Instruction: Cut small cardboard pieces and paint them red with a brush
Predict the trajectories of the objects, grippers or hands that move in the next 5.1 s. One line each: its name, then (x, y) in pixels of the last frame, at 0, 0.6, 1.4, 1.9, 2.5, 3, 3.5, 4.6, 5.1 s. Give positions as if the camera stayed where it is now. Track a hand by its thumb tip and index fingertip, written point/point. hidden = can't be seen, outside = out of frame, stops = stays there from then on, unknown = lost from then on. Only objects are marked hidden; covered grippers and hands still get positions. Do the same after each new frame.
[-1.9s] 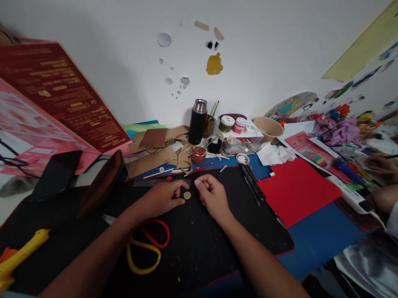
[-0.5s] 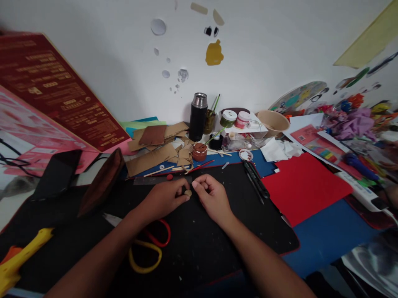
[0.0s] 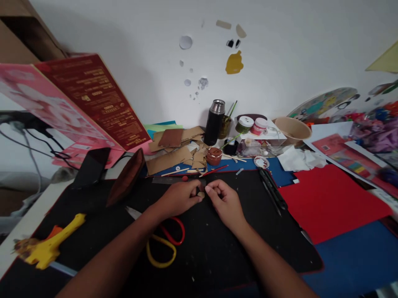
small wooden stick being painted: hidden hidden hidden hidden hidden hidden hidden (184, 162) (212, 178)
left hand: (200, 198)/(199, 195) (201, 200)/(200, 193) (200, 198)/(198, 196) (200, 201)/(197, 197) (200, 200)/(196, 197) (185, 172)/(185, 175) (192, 171)/(192, 172) (182, 164)/(180, 169) (209, 179)/(212, 185)

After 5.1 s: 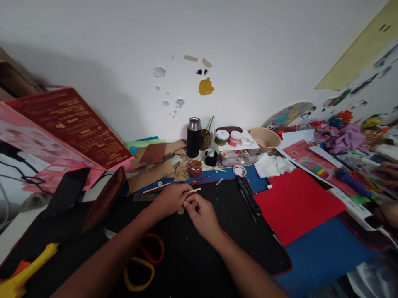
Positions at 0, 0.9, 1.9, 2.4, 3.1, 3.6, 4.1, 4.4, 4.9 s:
small wooden stick being painted: (193, 191) (190, 192) (175, 188) (176, 190) stops
green-handled paintbrush: hidden hidden hidden (208, 161) (205, 152) (208, 149) (211, 152) (216, 155) (219, 160)
left hand: (189, 193)/(193, 198) (190, 192)/(195, 195) (171, 193)/(176, 192) (173, 195)/(178, 194) stops
right hand: (185, 204)/(185, 207) (185, 203)/(186, 207) (206, 159)/(207, 164) (201, 151)/(206, 160) (199, 149)/(201, 152) (201, 152)/(205, 155) (205, 154)/(206, 154) (209, 155)/(211, 156) (208, 155)/(210, 162)

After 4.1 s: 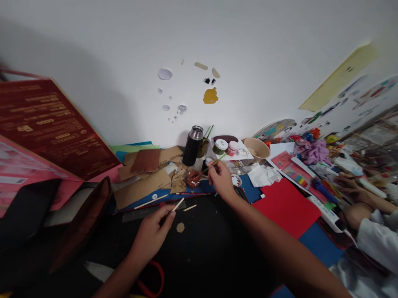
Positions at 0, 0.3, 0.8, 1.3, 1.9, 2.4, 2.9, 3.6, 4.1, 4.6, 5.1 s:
small wooden stick being painted: (178, 205) (178, 205) (178, 204) (178, 205) (178, 205) (178, 204) (178, 205) (177, 204) (171, 195) (175, 196) (176, 201)
green-handled paintbrush: (214, 163) (219, 167) (222, 172) (223, 173) (222, 176) (222, 177) (221, 179) (220, 181) (219, 188) (211, 196) (212, 195)
left hand: (175, 212)/(179, 210) (175, 212)/(178, 209) (175, 212)/(178, 209) (175, 212)/(178, 210) (175, 212)/(178, 210) (175, 212)/(178, 210) (176, 212)/(178, 209) (175, 211)/(178, 211) (173, 201)/(172, 203) (178, 204)/(177, 205) (180, 204)/(179, 207)
right hand: (208, 165)/(208, 165) (212, 167)/(213, 167) (212, 167)/(212, 174) (214, 169)/(212, 174) (210, 173)/(209, 177) (210, 175)/(210, 181) (210, 176)/(209, 181) (208, 178)/(207, 182) (212, 181)/(207, 187) (204, 188)/(198, 197) (207, 186)/(201, 195)

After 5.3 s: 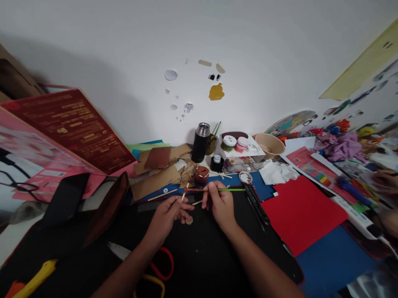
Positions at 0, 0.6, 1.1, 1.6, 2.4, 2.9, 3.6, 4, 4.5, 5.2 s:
right hand: (210, 181)/(205, 190) (214, 182)/(207, 190) (217, 179)/(209, 187) (216, 179)/(210, 188) (212, 182)/(206, 191) (222, 178)/(215, 186) (221, 178)/(213, 187) (221, 180)/(213, 188) (213, 184)/(206, 193) (217, 183)/(210, 192)

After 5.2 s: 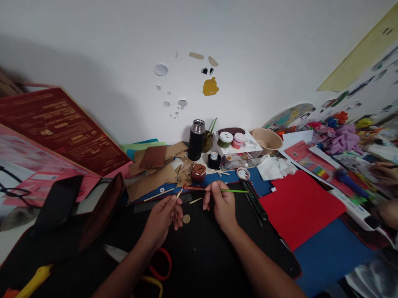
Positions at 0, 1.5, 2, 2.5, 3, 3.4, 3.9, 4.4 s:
right hand: (212, 181)/(206, 190) (214, 180)/(207, 189) (215, 180)/(208, 188) (212, 181)/(206, 190) (212, 182)/(205, 191) (215, 179)/(208, 187) (218, 178)/(212, 186) (220, 178)/(213, 185)

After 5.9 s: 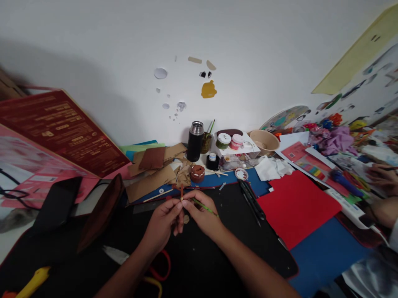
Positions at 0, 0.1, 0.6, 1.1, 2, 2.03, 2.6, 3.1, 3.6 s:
small wooden stick being painted: (182, 195) (182, 195) (187, 193) (176, 200) (173, 205) stops
green-handled paintbrush: (201, 205) (202, 205) (204, 204) (194, 214) (193, 217) stops
left hand: (186, 202)/(183, 212) (186, 201)/(184, 211) (182, 198)/(181, 206) (167, 198)/(166, 196) (162, 206)/(165, 204) (162, 206)/(165, 204) (163, 209)/(168, 205) (165, 209)/(167, 210) (164, 210)/(164, 211)

